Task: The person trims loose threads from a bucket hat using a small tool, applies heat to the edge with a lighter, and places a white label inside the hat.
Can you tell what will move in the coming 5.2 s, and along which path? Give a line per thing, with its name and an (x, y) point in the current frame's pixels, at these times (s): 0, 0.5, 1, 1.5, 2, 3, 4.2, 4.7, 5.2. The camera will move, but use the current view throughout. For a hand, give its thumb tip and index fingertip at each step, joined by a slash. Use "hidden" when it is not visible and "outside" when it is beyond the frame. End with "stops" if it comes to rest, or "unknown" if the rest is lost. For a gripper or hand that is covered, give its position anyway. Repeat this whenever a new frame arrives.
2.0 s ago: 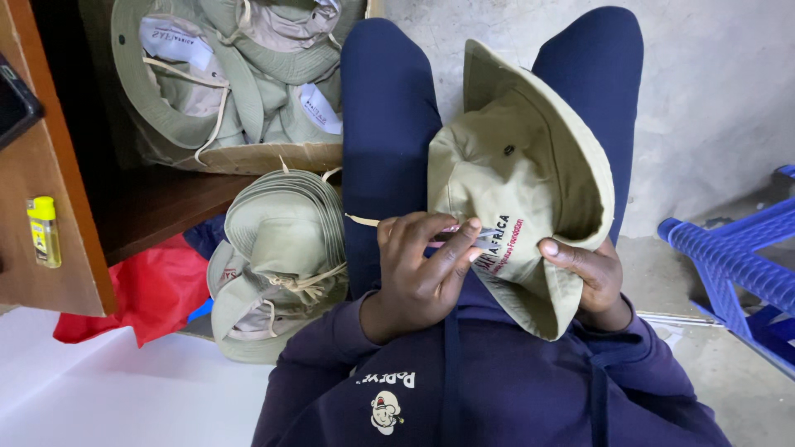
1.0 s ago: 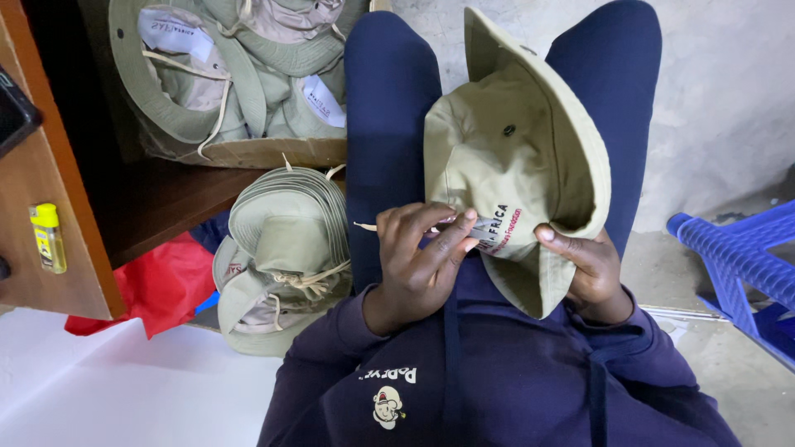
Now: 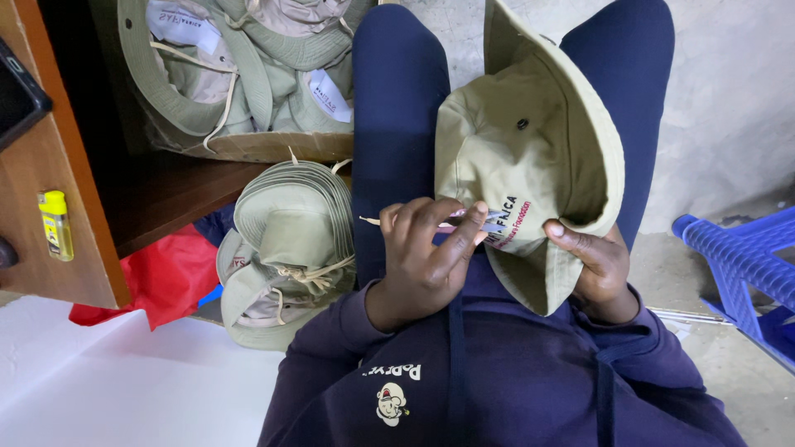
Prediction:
right hand: (562, 222)/(560, 193) (563, 222)/(560, 194) (540, 219)/(537, 177) (547, 228)/(546, 189) (540, 227)/(535, 185) (534, 225)/(535, 191) (537, 227)/(536, 195) (539, 234)/(538, 188) (540, 229)/(540, 186)

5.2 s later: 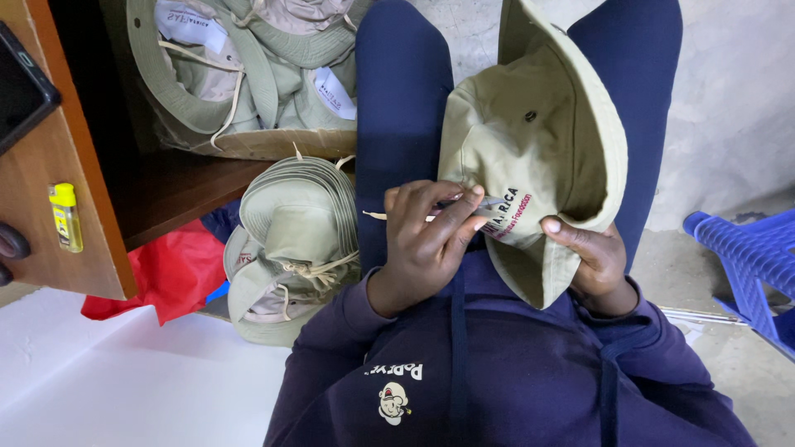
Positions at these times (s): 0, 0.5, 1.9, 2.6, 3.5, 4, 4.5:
right hand: (544, 221)/(545, 177) (549, 224)/(545, 194) (539, 225)/(539, 189) (538, 231)/(540, 194) (536, 233)/(536, 198) (535, 223)/(536, 182) (544, 223)/(546, 183)

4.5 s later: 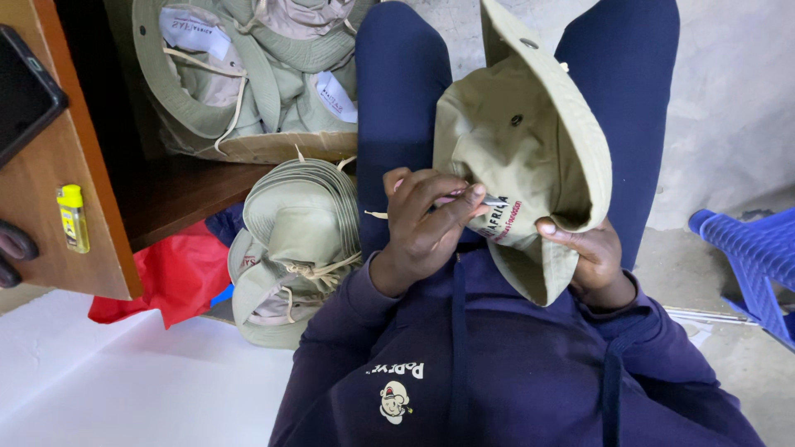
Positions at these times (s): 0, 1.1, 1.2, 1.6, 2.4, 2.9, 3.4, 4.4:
khaki embroidered bucket hat: (523, 156) (536, 143) stops
left hand: (487, 204)/(486, 190) (495, 220)/(493, 196) (497, 218)/(494, 192) (493, 219)/(491, 194) (489, 220)/(491, 195) (492, 217)/(491, 191) (494, 210)/(501, 193) (495, 202)/(497, 181)
right hand: (542, 219)/(544, 179) (543, 205)/(556, 155) (541, 208)/(559, 155) (548, 207)/(562, 157) (543, 206)/(554, 162) (544, 210)/(557, 165) (549, 207)/(558, 164) (550, 199)/(551, 157)

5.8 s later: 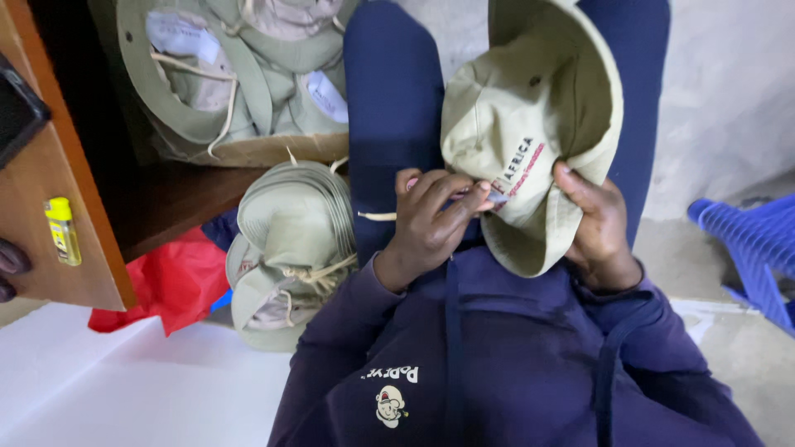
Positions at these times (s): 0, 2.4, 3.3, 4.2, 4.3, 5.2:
khaki embroidered bucket hat: (532, 129) (546, 113) (582, 99) (578, 113) (582, 113) (571, 117)
pink thread snips: (466, 194) (129, 210) (19, 256) stops
yellow lighter: (63, 231) (63, 231) (254, 173) (460, 184) (463, 184) (467, 182)
left hand: (487, 204)/(494, 186) (163, 210)/(139, 174) (279, 179)/(266, 157) (463, 161)/(465, 196) (467, 162)/(464, 195) (457, 160)/(455, 195)
right hand: (566, 167)/(552, 142) (589, 127)/(582, 152) (592, 195)/(569, 142) (540, 212)/(517, 175) (538, 217)/(517, 183) (492, 233)/(499, 235)

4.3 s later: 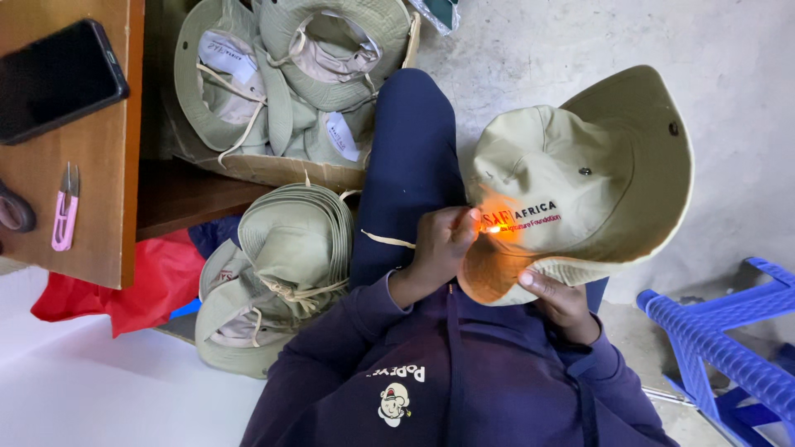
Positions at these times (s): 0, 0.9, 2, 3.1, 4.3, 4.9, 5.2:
khaki embroidered bucket hat: (575, 186) (569, 186) (569, 186) (573, 190) (483, 188) (520, 185) (450, 165)
yellow lighter: (472, 226) (478, 223) (475, 230) (470, 230) (505, 274) (218, 172) (67, 169)
left hand: (477, 209)/(467, 238) (472, 205)/(462, 235) (473, 207)/(461, 243) (473, 212)/(460, 238) (518, 287)/(525, 265) (229, 173)/(209, 143) (86, 177)/(37, 160)
right hand: (531, 263)/(516, 233) (494, 269)/(498, 273) (490, 270)/(482, 262) (490, 286)/(491, 287) (506, 293)/(497, 281) (517, 249)/(511, 230) (472, 274)/(461, 255)

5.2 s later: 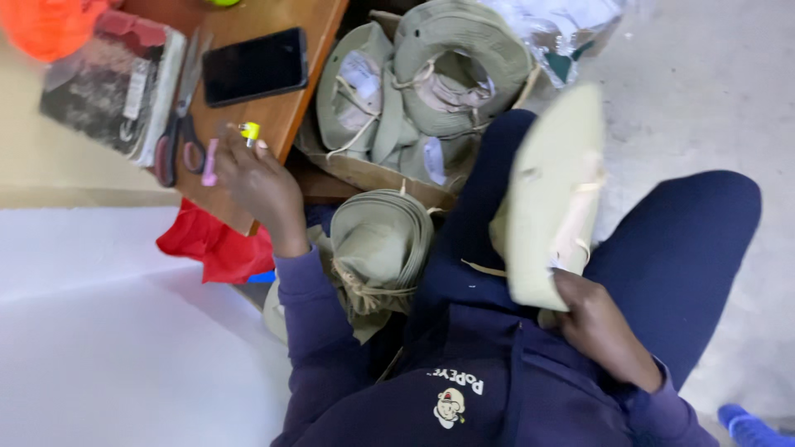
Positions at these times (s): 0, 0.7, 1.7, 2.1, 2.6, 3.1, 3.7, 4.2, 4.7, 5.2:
khaki embroidered bucket hat: (549, 205) (502, 217) (516, 197) (502, 203) (475, 211) (498, 206) (558, 201) (551, 197) stops
white label: hidden (528, 248) (549, 227) (522, 247) (510, 237) (518, 231) (502, 230) (498, 230) (496, 224) (500, 223)
left hand: (256, 145)/(229, 125) (501, 261)/(499, 243) (533, 236)/(526, 235) (520, 224)/(527, 221) (502, 222)/(513, 223) (489, 226)/(492, 207) (494, 229)/(484, 202) (476, 225)/(475, 220) (486, 217)/(480, 209) (492, 209)/(494, 209)
right hand: (547, 315)/(540, 293) (524, 299)/(504, 285) (559, 224)/(574, 230) (536, 234)/(535, 235) (503, 222)/(502, 211) (537, 213)/(542, 207) (507, 231)/(533, 210) (510, 233)/(521, 207) (499, 227)/(524, 207) (495, 212)/(506, 205)

